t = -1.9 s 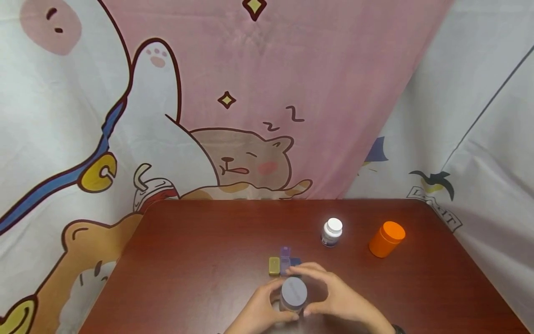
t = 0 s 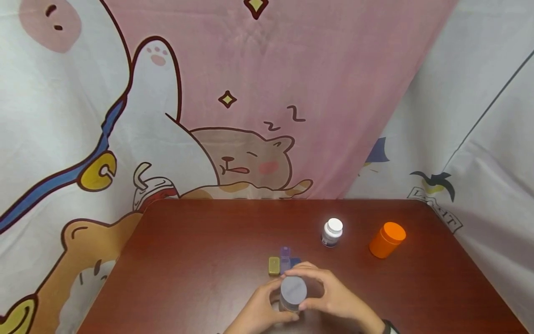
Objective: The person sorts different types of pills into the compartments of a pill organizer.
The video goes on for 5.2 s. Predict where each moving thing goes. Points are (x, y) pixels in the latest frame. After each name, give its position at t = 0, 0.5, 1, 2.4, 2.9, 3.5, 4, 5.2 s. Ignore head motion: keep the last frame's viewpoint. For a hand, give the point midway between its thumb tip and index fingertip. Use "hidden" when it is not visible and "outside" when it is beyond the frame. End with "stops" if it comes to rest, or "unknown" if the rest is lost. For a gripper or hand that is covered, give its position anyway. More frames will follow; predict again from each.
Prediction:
gray pill bottle: (290, 302) (290, 302) (290, 304) (291, 300) (292, 300) (290, 300) (291, 300) (303, 262)
gray bottle cap with orange inner rim: (293, 289) (292, 292) (293, 294) (347, 301) (365, 307) stops
left hand: (298, 302) (297, 301) (298, 300) (297, 303) (297, 304) (290, 303) (271, 265) (275, 271)
right hand: (290, 294) (289, 296) (286, 302) (340, 308) (365, 321) (352, 316) (293, 302) (297, 265)

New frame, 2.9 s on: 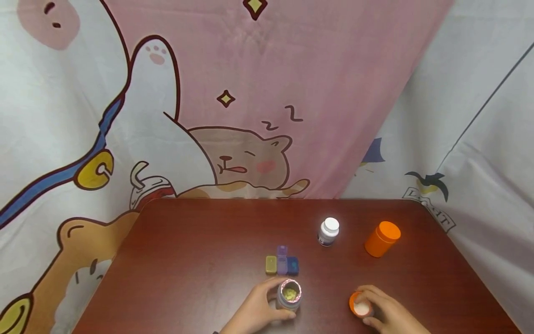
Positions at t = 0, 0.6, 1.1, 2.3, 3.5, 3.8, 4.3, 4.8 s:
gray pill bottle: (289, 298) (288, 298) (289, 298) (300, 261) (293, 258) stops
left hand: (294, 302) (287, 301) (268, 264) (272, 270) stops
right hand: (360, 318) (348, 313) (290, 300) (294, 264) (289, 256) (290, 257) (291, 254) (290, 249)

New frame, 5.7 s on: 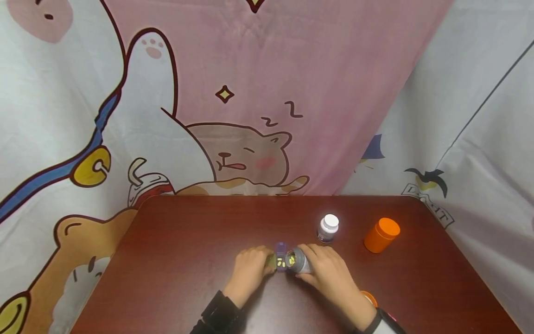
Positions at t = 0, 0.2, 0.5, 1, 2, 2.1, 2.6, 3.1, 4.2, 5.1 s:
gray pill bottle: (303, 262) (302, 275) (297, 300) (295, 314) (294, 315) (294, 315) stops
gray bottle cap with orange inner rim: (366, 302) (366, 302) (366, 302) (366, 302) (366, 302) (366, 302) (361, 301) (326, 292) (297, 307) (298, 308)
left hand: (272, 267) (272, 267) (273, 266) (271, 265) (299, 321) (299, 322) (299, 321) (300, 321) (303, 320) (303, 318)
right hand: (297, 265) (298, 279) (291, 305) (289, 319) (346, 306) (350, 307) (353, 306) (324, 293) (297, 309) (296, 309)

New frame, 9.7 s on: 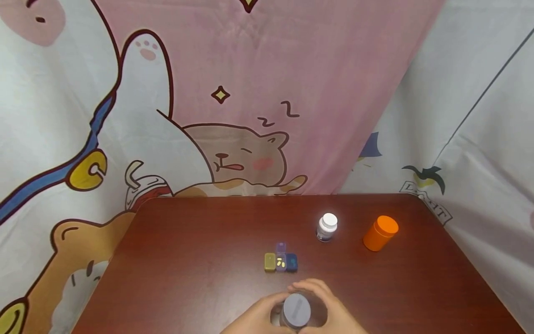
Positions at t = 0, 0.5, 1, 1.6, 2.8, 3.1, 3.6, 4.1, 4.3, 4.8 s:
right hand: (293, 314) (295, 307) (293, 312) (289, 317) (296, 300) (295, 308) (287, 314) (278, 317) (278, 316) (296, 307)

